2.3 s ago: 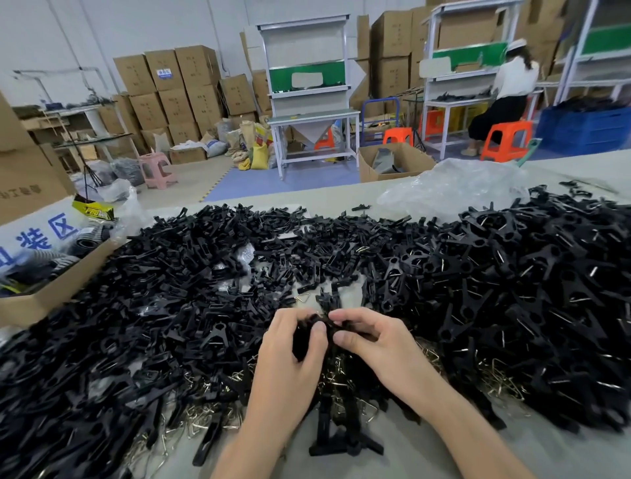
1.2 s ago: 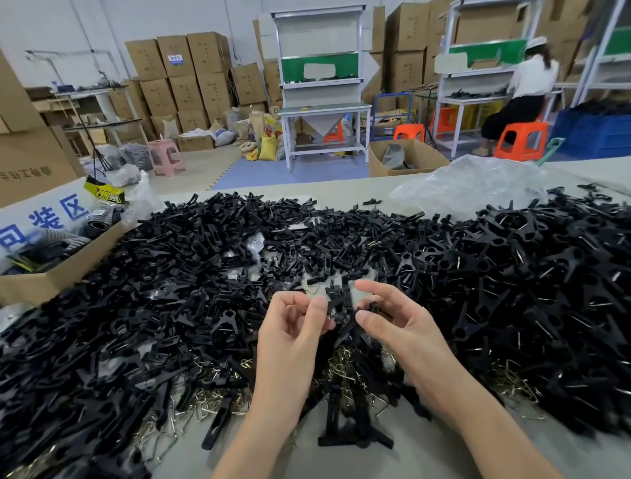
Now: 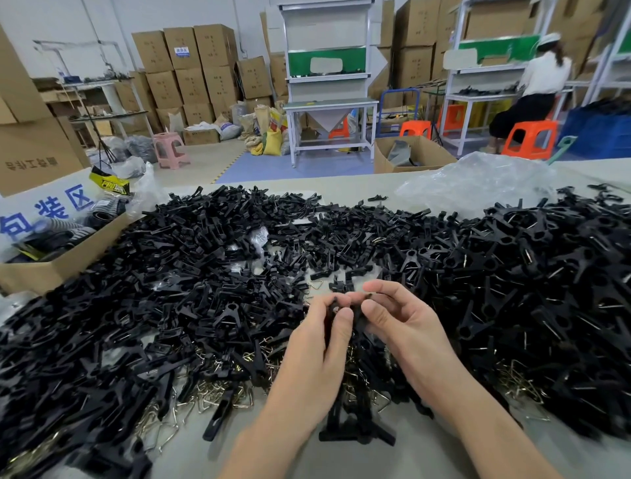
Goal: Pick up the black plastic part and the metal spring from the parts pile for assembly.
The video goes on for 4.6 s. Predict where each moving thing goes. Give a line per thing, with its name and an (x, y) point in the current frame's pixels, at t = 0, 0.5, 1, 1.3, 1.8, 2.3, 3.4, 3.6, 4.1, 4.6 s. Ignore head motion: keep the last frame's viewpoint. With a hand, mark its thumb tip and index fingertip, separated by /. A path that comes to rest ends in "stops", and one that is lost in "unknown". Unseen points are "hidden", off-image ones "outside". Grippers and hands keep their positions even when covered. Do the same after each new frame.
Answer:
black plastic clip half: (363, 314) (370, 318) (366, 307) (366, 307) (363, 310) (362, 310) (363, 307) (373, 295) (382, 298) (374, 300)
black plastic clip half: (332, 314) (302, 309) (338, 318) (334, 301) (350, 306) (351, 309) (362, 295) (371, 281) (379, 288) (377, 289)
left hand: (350, 310)/(356, 305) (322, 294)/(330, 315) (346, 320)/(360, 290) (338, 309)/(343, 287) (347, 310)/(358, 289) (347, 311)/(359, 287) (322, 309)/(327, 285) (344, 338)/(348, 315) (328, 324)/(332, 304) (341, 317)/(334, 310)
right hand: (365, 302)/(360, 288) (371, 295)/(366, 266) (361, 303)/(347, 297) (367, 303)/(355, 289) (360, 308)/(353, 292) (363, 306)/(352, 293) (371, 303)/(371, 290) (378, 295)/(386, 284) stops

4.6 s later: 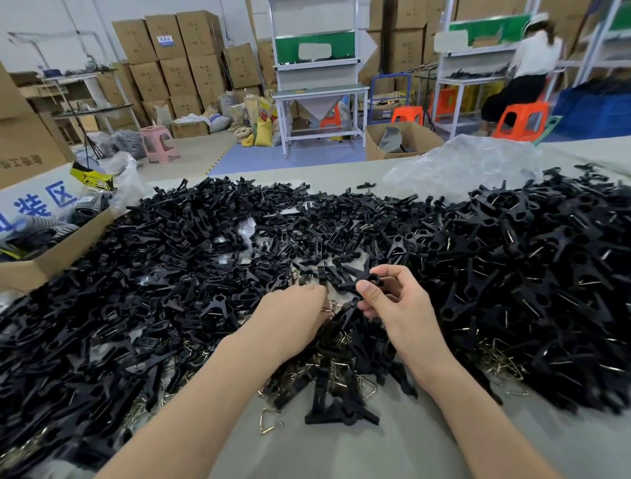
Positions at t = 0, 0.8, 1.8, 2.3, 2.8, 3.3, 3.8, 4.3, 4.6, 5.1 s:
black plastic clip half: (359, 285) (348, 297) (329, 314) (324, 318) (330, 316) (316, 328) (330, 336) (345, 345) (339, 346) hidden
black plastic clip half: (361, 275) (347, 285) (329, 302) (322, 304) (325, 304) (311, 322) (326, 329) (342, 337) (329, 342) hidden
metal wire spring: (326, 309) (300, 299) (304, 301) (308, 308) (314, 306) hidden hidden hidden hidden hidden
left hand: (327, 304)/(321, 297) (285, 331)/(310, 289) (295, 293)/(302, 304) (300, 295)/(306, 305) (306, 300)/(314, 310) (336, 308)/(342, 342) (343, 357)/(363, 353) (342, 327)/(329, 357) (344, 319)/(363, 337) (307, 294)/(336, 296)
right hand: (359, 283)/(368, 274) (344, 296)/(355, 281) (322, 326)/(338, 303) (315, 330)/(335, 308) (318, 324)/(334, 301) (310, 336)/(310, 319) (301, 372)/(298, 342) (298, 373)/(296, 324) (307, 360)/(303, 323) (423, 196)/(383, 210)

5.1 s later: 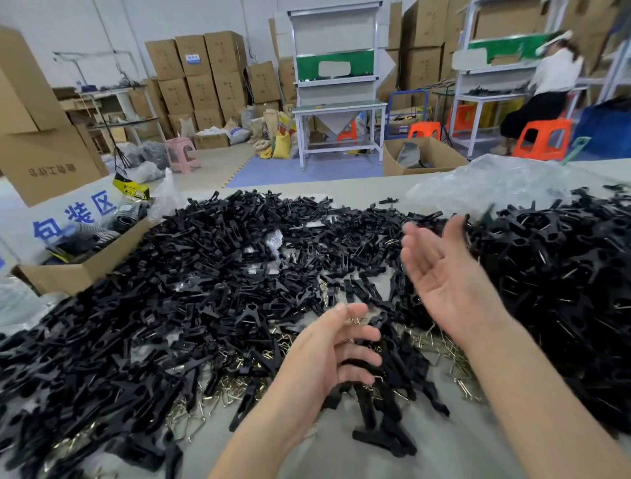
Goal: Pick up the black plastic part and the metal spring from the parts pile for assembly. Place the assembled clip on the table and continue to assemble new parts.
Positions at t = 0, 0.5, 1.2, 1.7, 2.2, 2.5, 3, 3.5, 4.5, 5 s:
black plastic clip half: hidden hidden hidden hidden hidden (285, 254) (361, 309) (347, 304) (372, 312) (398, 301)
black plastic clip half: hidden hidden hidden hidden hidden hidden (380, 308) (368, 313) (382, 312) (388, 315)
left hand: (345, 307)/(370, 309) (259, 239)/(243, 224) (272, 244)/(264, 225) (292, 263)/(273, 255) (290, 265)/(266, 265) (285, 255)/(283, 254) (370, 306)/(381, 288) (348, 301)/(354, 293) (363, 308)/(374, 304) (335, 335)/(346, 319)
right hand: (458, 216)/(414, 228) (370, 272)/(358, 266) (375, 266)/(361, 261) (395, 281)/(384, 270) (394, 320)/(380, 304) (395, 317)/(381, 300) (361, 327)/(356, 315) (365, 319)/(357, 303) (382, 316)/(376, 281) (407, 300)/(406, 285)

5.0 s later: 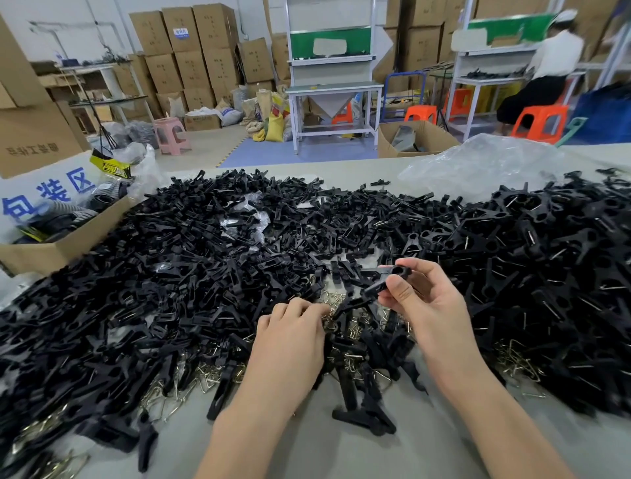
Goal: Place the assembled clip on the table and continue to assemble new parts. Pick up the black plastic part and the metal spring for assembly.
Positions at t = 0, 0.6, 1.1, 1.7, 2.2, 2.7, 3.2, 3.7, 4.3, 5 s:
black plastic clip half: (383, 281) (379, 281) (363, 280) (352, 288) (323, 315) (325, 308) (323, 307) (424, 235) hidden hidden
black plastic clip half: (373, 295) (369, 295) (360, 291) (352, 302) (353, 328) (348, 326) (346, 322) (437, 243) hidden hidden
metal wire spring: hidden (328, 314) (335, 291) (342, 295) (338, 299) hidden hidden hidden hidden hidden
left hand: (319, 316)/(331, 300) (329, 308)/(326, 302) (326, 286)/(329, 283) (335, 287)/(337, 289) (369, 303)/(386, 321) (361, 296)/(372, 325) (355, 297)/(384, 319) (345, 279)/(379, 290) (341, 308)/(321, 285) (277, 285)/(277, 282)
right hand: (392, 280)/(392, 265) (390, 280)/(389, 265) (363, 296)/(374, 278) (354, 307)/(361, 285) (357, 308)/(343, 297) (347, 327)/(334, 308) (344, 323)/(330, 297) (425, 253)/(414, 239) (359, 309)/(351, 283) (363, 312)/(348, 300)

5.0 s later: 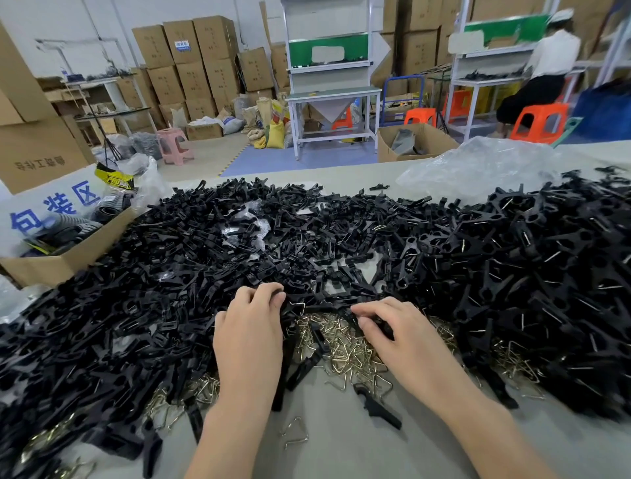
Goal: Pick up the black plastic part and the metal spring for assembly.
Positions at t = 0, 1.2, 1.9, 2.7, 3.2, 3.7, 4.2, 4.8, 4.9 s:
black plastic clip half: hidden hidden (336, 318) (343, 299) (331, 284) (345, 299) (347, 300) stops
black plastic clip half: hidden hidden (364, 319) (369, 300) (373, 295) (362, 298) stops
left hand: (276, 293)/(276, 289) (356, 322)/(352, 305) (344, 324)/(336, 322) (350, 308)/(347, 271) (330, 291)/(347, 287) (341, 298)/(353, 285) (343, 299)/(354, 286) (346, 301)/(356, 289) (347, 302)/(352, 291)
right hand: (361, 317)/(346, 306) (393, 289)/(385, 266) (359, 326)/(353, 303) (379, 287)/(362, 278) (370, 301)/(367, 270) (361, 309)/(354, 274) stops

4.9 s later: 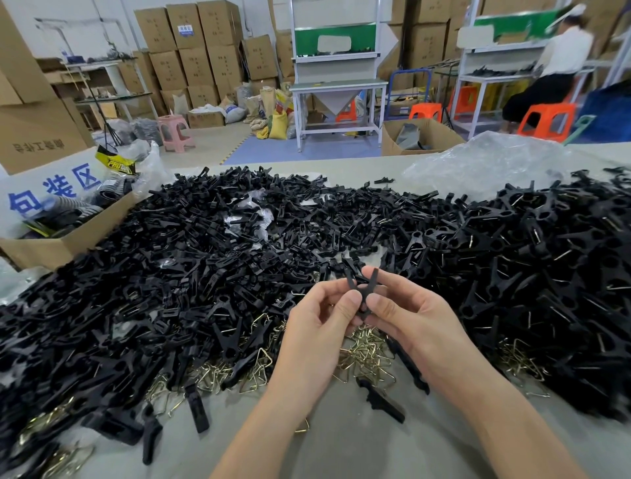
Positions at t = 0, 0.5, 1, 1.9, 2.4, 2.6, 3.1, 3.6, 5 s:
black plastic clip half: (355, 294) (368, 271) (387, 266) (387, 266) (355, 286) (354, 290) stops
black plastic clip half: (370, 289) (375, 281) (390, 278) (390, 278) (356, 298) (354, 302) stops
metal wire spring: hidden hidden hidden (346, 309) (332, 285) (333, 284) (337, 292) (343, 292) (345, 291)
left hand: (353, 293)/(359, 282) (345, 295)/(347, 273) (377, 342)/(368, 334) (340, 300)/(349, 304) (321, 284)/(329, 282) (326, 287)/(334, 287) (332, 293)/(337, 291) (339, 293)/(344, 296) (349, 289)/(356, 293)
right hand: (370, 297)/(360, 267) (377, 289)/(371, 268) (393, 282)/(387, 260) (389, 282)/(390, 260) (361, 306)/(358, 277) (356, 312)/(353, 280) (355, 315)/(347, 286) (361, 312)/(353, 281) (360, 312)/(353, 282)

